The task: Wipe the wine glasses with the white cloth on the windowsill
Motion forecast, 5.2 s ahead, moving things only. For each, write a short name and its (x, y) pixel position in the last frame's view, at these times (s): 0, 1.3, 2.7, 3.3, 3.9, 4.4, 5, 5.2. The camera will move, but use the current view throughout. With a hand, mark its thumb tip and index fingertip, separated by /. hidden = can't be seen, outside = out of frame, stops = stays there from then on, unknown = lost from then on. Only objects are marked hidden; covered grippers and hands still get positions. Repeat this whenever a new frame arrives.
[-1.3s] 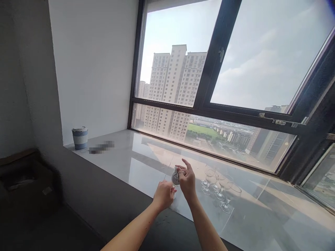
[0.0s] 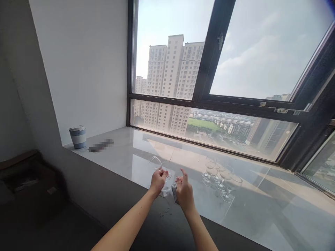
white cloth: (171, 191) (256, 216) stops
clear wine glass: (158, 167) (171, 170) (210, 185) stops
clear wine glass: (209, 169) (209, 169) (209, 169) (209, 169) (209, 169) (208, 167) (153, 144) (153, 145)
left hand: (168, 171)/(167, 178) (179, 178)/(174, 185) (213, 195)/(210, 184) (197, 175)/(197, 173) (204, 169)/(201, 166) (206, 168)/(204, 170) (155, 149)/(152, 150) (155, 150)/(152, 150)
right hand: (179, 178)/(180, 169) (247, 204)/(267, 197) (249, 205)/(263, 197) stops

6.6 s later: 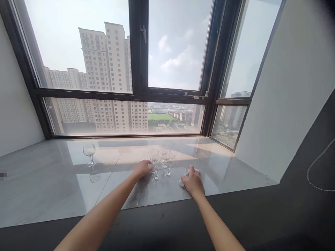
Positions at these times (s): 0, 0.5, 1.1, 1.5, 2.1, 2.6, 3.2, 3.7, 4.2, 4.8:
clear wine glass: (157, 171) (157, 171) (157, 171) (157, 171) (157, 171) (157, 171) (157, 171) (155, 172) (156, 170) (97, 173)
clear wine glass: (154, 162) (153, 159) (96, 163) (71, 172) (78, 168) (78, 165) stops
left hand: (153, 168)/(151, 165) (153, 164)/(151, 167) (100, 168)/(99, 171) (76, 177)/(76, 179) (83, 173)/(81, 176) (86, 170)/(81, 175) (146, 181)/(141, 173) (153, 173)/(151, 171) (158, 177)/(157, 175) (102, 174)/(102, 178)

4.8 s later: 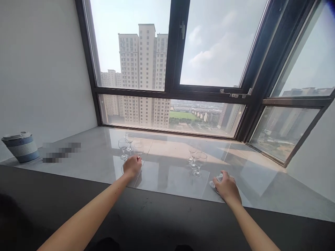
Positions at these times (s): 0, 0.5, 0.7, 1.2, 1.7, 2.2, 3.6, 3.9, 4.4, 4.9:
clear wine glass: (137, 156) (116, 156) (117, 155) (118, 152) stops
clear wine glass: (199, 164) (199, 164) (199, 164) (199, 164) (199, 164) (199, 164) (143, 147) (140, 144) stops
left hand: (140, 159)/(140, 161) (120, 159)/(119, 164) (123, 161)/(119, 160) (124, 157)/(121, 157) (127, 158)/(120, 156) (160, 168)/(158, 164) (146, 151)/(143, 154) (142, 148)/(140, 150) (144, 149)/(138, 148) (192, 166)/(188, 163)

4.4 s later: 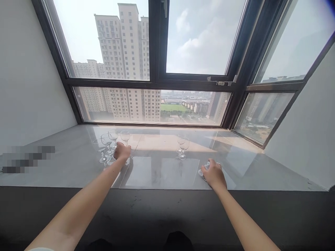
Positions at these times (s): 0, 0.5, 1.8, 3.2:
clear wine glass: (183, 149) (183, 148) (120, 147) (120, 149)
clear wine glass: (181, 145) (181, 145) (181, 145) (171, 149)
left hand: (130, 146)/(124, 145) (180, 158)/(177, 155) (126, 152)/(123, 154) (172, 153)/(171, 154)

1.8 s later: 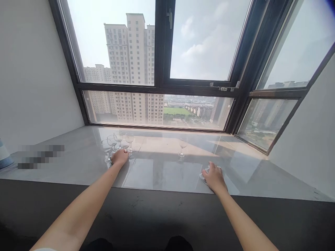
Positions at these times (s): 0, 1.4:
clear wine glass: (182, 148) (173, 152)
left hand: (129, 153)/(127, 155) (174, 156)/(173, 157)

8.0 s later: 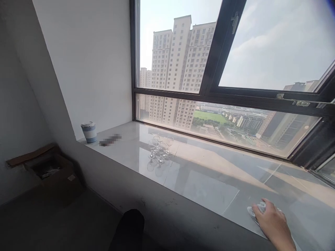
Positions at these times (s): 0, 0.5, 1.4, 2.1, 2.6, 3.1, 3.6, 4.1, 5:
white cloth: (259, 211) (261, 212) (260, 212) (260, 210) (260, 210) (261, 212) (208, 176) (172, 161) (170, 160)
clear wine glass: hidden hidden (158, 156) (160, 159) (169, 166) (170, 167) stops
right hand: (255, 203)/(261, 199) (255, 203)/(261, 199) (255, 202)/(261, 199) (257, 202)/(261, 198) (256, 202)/(261, 199) (253, 202)/(272, 201) (209, 174)/(219, 165) (172, 156)/(171, 148) (166, 155)/(170, 148)

